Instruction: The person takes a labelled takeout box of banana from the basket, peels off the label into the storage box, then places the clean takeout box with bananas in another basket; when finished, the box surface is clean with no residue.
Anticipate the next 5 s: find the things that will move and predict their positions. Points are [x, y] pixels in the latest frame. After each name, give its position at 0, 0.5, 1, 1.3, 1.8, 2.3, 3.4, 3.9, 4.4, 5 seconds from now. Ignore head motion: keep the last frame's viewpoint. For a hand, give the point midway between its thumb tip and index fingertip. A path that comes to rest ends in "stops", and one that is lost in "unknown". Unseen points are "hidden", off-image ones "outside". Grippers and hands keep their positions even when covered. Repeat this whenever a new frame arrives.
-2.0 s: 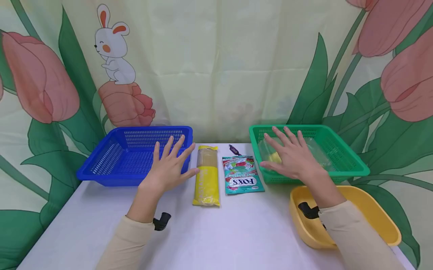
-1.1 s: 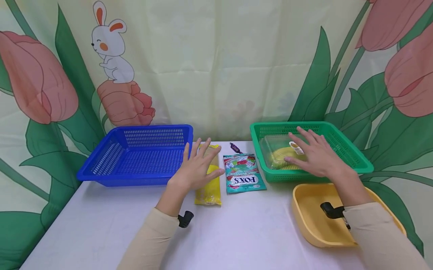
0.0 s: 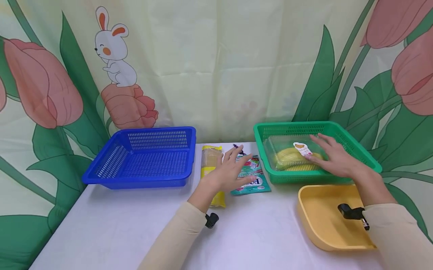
clear plastic takeout box of bananas: [296, 153] [296, 153] [296, 153] [296, 153] [299, 151] [302, 148] [298, 138] [281, 147] [263, 153] [245, 166]
white banana label sticker: [302, 149] [302, 149] [302, 149] [302, 149] [298, 145] [300, 144] [297, 131] [281, 139] [262, 145] [247, 159]
left hand: [256, 167] [271, 165] [272, 162] [273, 163] [272, 163] [271, 162] [254, 153] [248, 156] [239, 158] [222, 172]
right hand: [313, 147] [317, 146] [322, 144] [326, 144] [332, 142] [336, 138] [339, 127] [321, 134] [299, 142] [279, 169]

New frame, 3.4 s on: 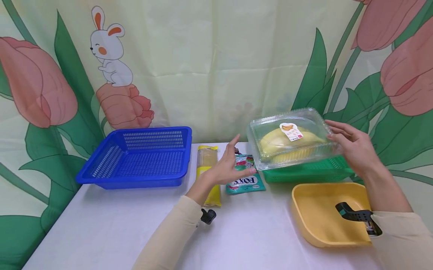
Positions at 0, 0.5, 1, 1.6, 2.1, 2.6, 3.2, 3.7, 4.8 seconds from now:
clear plastic takeout box of bananas: [292, 138] [276, 147] [258, 153] [240, 165] [232, 185] [223, 204] [224, 218] [225, 225] [225, 227]
white banana label sticker: [291, 131] [275, 139] [257, 145] [242, 159] [234, 178] [226, 195] [227, 209] [227, 218] [225, 220]
left hand: [249, 153] [243, 155] [234, 158] [217, 172] [206, 194] [195, 210] [194, 225] [194, 233] [208, 234]
right hand: [332, 128] [315, 135] [294, 142] [273, 168] [266, 188] [259, 204] [262, 218] [263, 224] [254, 220]

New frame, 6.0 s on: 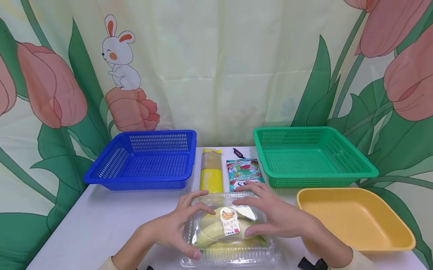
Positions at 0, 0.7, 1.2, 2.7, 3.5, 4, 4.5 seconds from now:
right hand: [241, 220] [237, 235] [238, 233] [237, 231] [238, 224] [238, 221] [241, 215]

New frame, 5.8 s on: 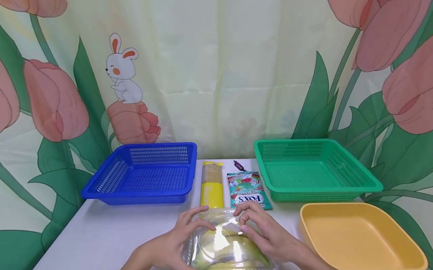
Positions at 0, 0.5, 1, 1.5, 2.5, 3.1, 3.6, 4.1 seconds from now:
white banana label sticker: [231, 229] [246, 219] [260, 215] [291, 205] [344, 213] [346, 225] [340, 235] [338, 236]
right hand: [244, 230] [254, 220] [269, 217] [302, 210] [354, 219] [348, 229] [345, 241] [344, 244]

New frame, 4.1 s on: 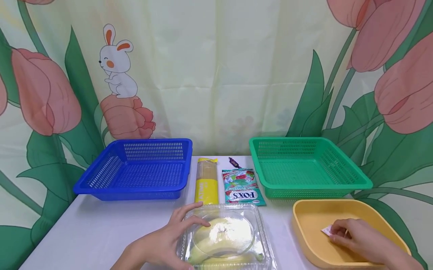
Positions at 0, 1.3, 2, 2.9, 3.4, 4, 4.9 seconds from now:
right hand: [334, 239] [328, 234] [328, 228] [308, 213] [286, 212] [260, 212] [257, 228]

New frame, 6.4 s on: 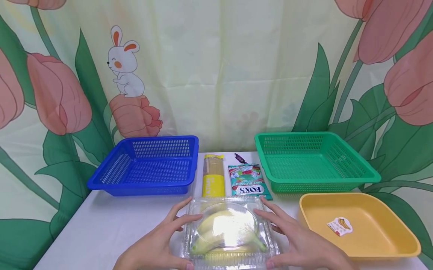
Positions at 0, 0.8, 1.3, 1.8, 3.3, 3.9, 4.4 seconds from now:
clear plastic takeout box of bananas: [229, 232] [217, 211] [205, 197] [185, 180] [157, 158] [157, 162] [159, 164]
left hand: [200, 239] [187, 225] [178, 214] [160, 194] [139, 162] stops
right hand: [264, 236] [253, 216] [239, 201] [216, 185] [183, 154] [182, 159] [182, 163]

